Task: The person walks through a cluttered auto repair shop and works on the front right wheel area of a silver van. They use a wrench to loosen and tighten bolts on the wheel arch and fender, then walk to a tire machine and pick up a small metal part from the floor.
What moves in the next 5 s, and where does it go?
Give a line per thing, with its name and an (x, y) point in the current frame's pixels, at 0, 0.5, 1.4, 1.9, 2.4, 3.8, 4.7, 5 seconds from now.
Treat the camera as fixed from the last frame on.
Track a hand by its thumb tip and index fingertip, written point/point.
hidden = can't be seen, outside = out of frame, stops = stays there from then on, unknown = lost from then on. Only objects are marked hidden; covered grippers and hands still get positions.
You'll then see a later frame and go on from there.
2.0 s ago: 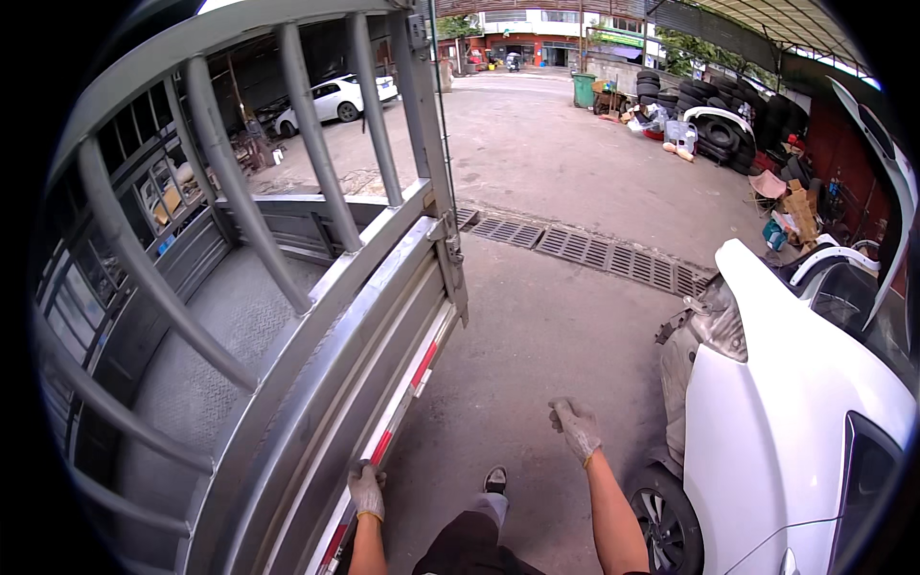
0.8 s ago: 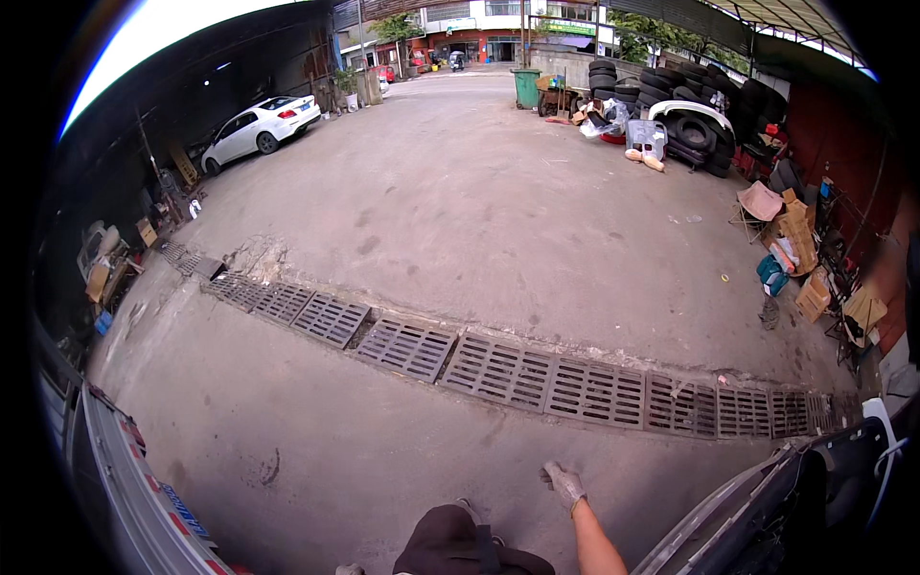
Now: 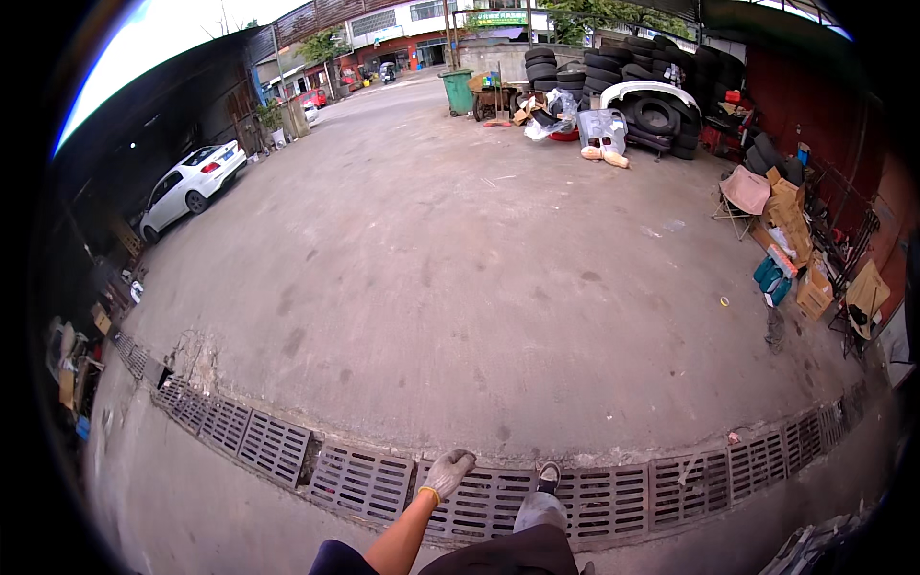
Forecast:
left hand: (470, 459)/(472, 461) (454, 472)/(457, 480) (532, 167)/(534, 176) (563, 272)/(567, 271) (553, 194)/(554, 198) (643, 139)/(642, 140) (679, 134)/(678, 137) (680, 137)/(680, 138)
right hand: (554, 520)/(551, 525) (604, 341)/(604, 349) (603, 241)/(605, 246) (609, 187)/(608, 191) (633, 177)/(631, 179) (680, 148)/(681, 152) (712, 150)/(712, 153) (713, 130)/(712, 133)

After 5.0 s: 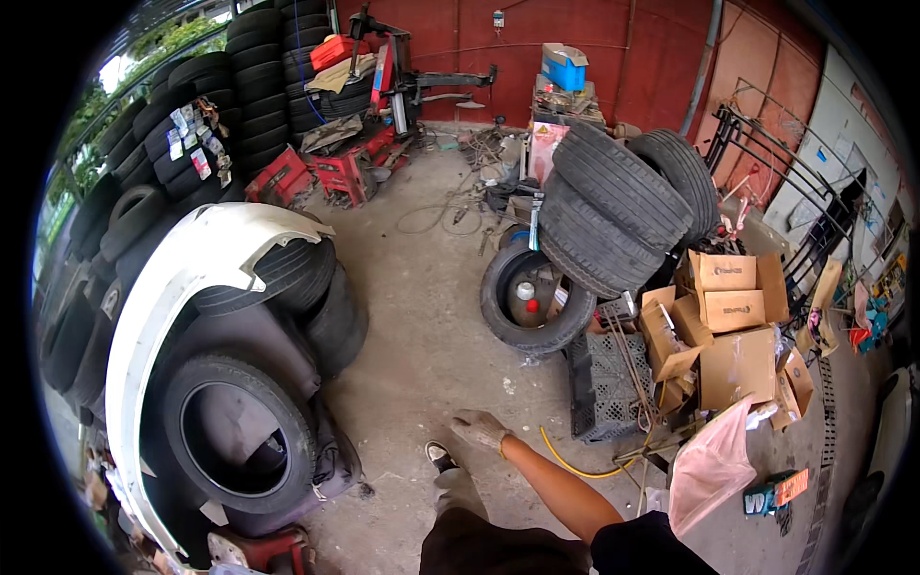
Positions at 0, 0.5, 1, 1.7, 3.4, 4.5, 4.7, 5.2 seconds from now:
gray work glove with yellow cuff: hidden hidden hidden (359, 153) (289, 230) (286, 219) stops
left hand: (408, 561)/(413, 563) (331, 336)/(337, 340) (366, 211)/(372, 220) (348, 155)/(355, 158) (288, 233)/(287, 233) (293, 214)/(292, 220) stops
right hand: (458, 425)/(459, 423) (560, 439)/(556, 445) (453, 223)/(454, 227) (351, 150)/(350, 155) (303, 204)/(308, 200) (313, 202)/(317, 200) stops

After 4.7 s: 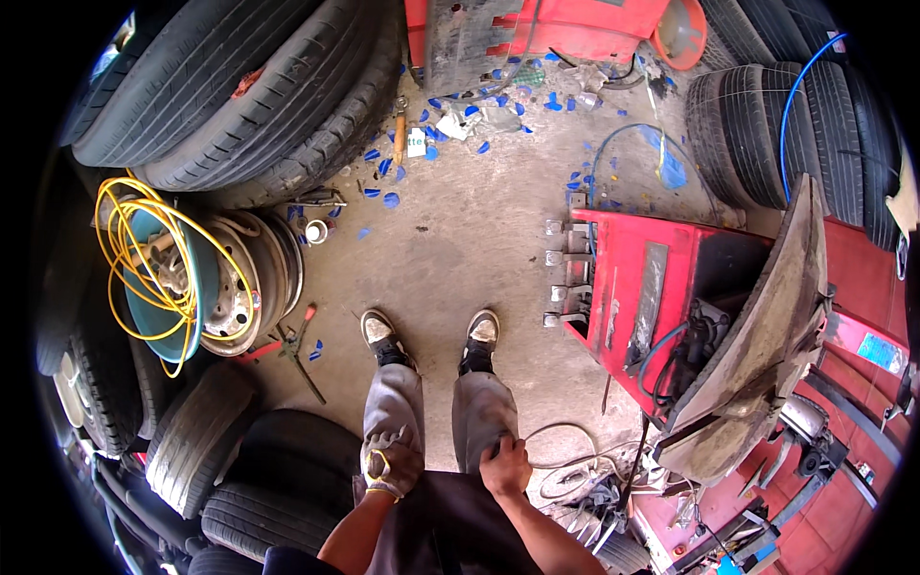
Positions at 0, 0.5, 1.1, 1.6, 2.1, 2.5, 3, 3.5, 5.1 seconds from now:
gray work glove with yellow cuff: (385, 461) (388, 461) (381, 455) (376, 456) (375, 450) (360, 426) (368, 281) (527, 155) (577, 157)
left hand: (420, 449)/(408, 436) (421, 454)/(408, 439) (411, 446)/(402, 431) (402, 439)/(397, 435) (410, 438)/(405, 431) (395, 427)/(387, 412) (417, 306)/(410, 290) (552, 173)/(555, 156) (624, 169)/(621, 176)
right hand: (491, 448)/(505, 442) (489, 449)/(502, 446) (486, 445)/(499, 443) (484, 446)/(499, 443) (481, 443)/(497, 442) (479, 413)/(493, 411) (489, 171)/(481, 185) (569, 118)/(565, 127) (572, 103)/(568, 107)

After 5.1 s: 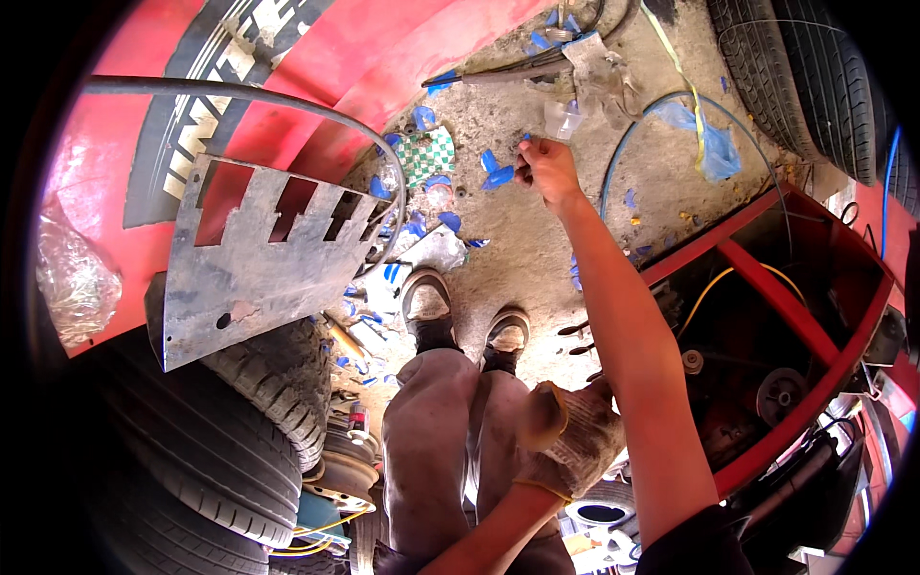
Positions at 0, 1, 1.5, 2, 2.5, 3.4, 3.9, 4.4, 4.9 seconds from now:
gray slotted metal plate: (262, 259) (262, 259) (262, 259) (265, 275) (250, 310) (327, 366) (341, 368) (351, 373) (362, 377)
gray work glove with yellow cuff: (549, 417) (560, 412) (543, 411) (551, 416) (301, 491) (351, 475) (374, 469) (390, 463) (412, 463)
small metal screw: (525, 144) (466, 214) hidden hidden hidden hidden hidden (359, 266) hidden
left hand: (618, 425)/(619, 410) (541, 393)/(550, 388) (537, 389)/(558, 373) (553, 395)/(579, 380) (468, 429)/(452, 397) (415, 448)/(407, 430) (432, 444)/(428, 431) (423, 437)/(419, 426) (414, 435)/(410, 428)
right hand: (518, 141)/(514, 150) (462, 213)/(462, 217) (416, 214)/(397, 199) (398, 240)/(386, 228) (404, 314)/(385, 293) (390, 207)/(391, 200) (390, 206)/(384, 198) (370, 274)/(367, 274) (350, 271)/(357, 270)

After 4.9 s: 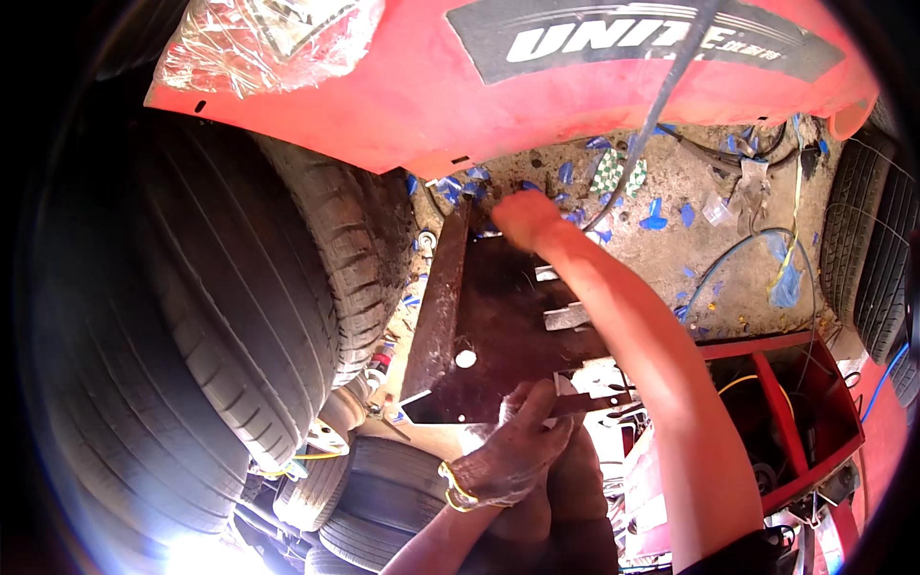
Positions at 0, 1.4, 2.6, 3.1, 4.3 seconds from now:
gray slotted metal plate: (496, 328) (479, 262) (523, 185) (523, 185) hidden
gray work glove with yellow cuff: (506, 428) (463, 375) (457, 439) (462, 518) outside
small metal screw: hidden (669, 282) outside outside outside
left hand: (520, 403)/(522, 395) (556, 293)/(574, 337) (510, 456)/(518, 433) (501, 517)/(495, 515) outside
right hand: (509, 225)/(511, 227) (693, 295)/(689, 298) outside outside outside

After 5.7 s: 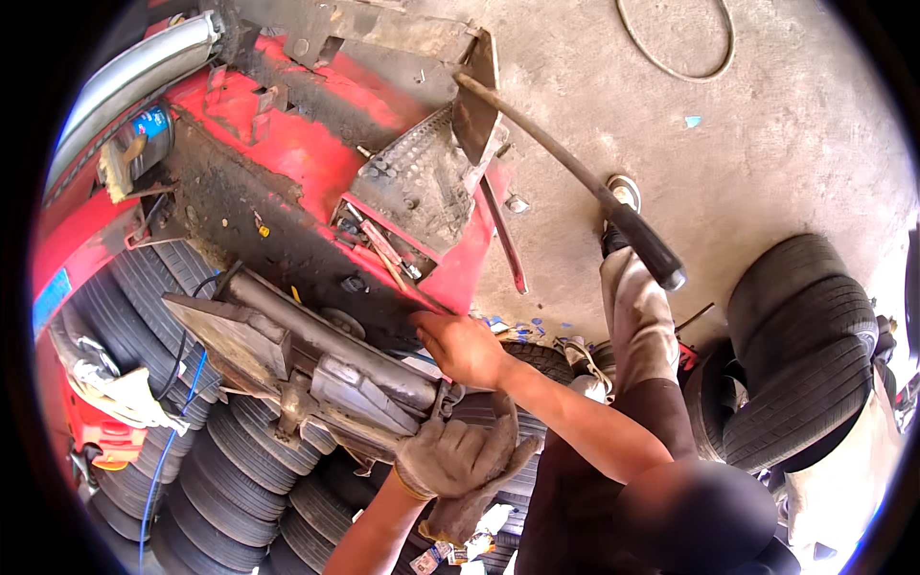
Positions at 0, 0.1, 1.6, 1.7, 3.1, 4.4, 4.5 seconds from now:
gray work glove with yellow cuff: (471, 496) (472, 497) (468, 480) (469, 480) (495, 440) (450, 396) (457, 380)
thin red-handled tool: (382, 244) (382, 244) (382, 244) (382, 244) (555, 427) (588, 551) (594, 570)
left hand: (517, 437)/(497, 427) (518, 437)/(496, 429) (506, 418)/(499, 400) (506, 418)/(499, 400) (512, 397)/(498, 377) (483, 374)/(491, 350) (496, 379)/(498, 356)
right hand: (427, 334)/(420, 321) (421, 336)/(414, 322) (421, 298)/(417, 260) (423, 300)/(418, 262) (572, 324)/(547, 337) (651, 526)/(623, 505) (680, 532)/(664, 519)

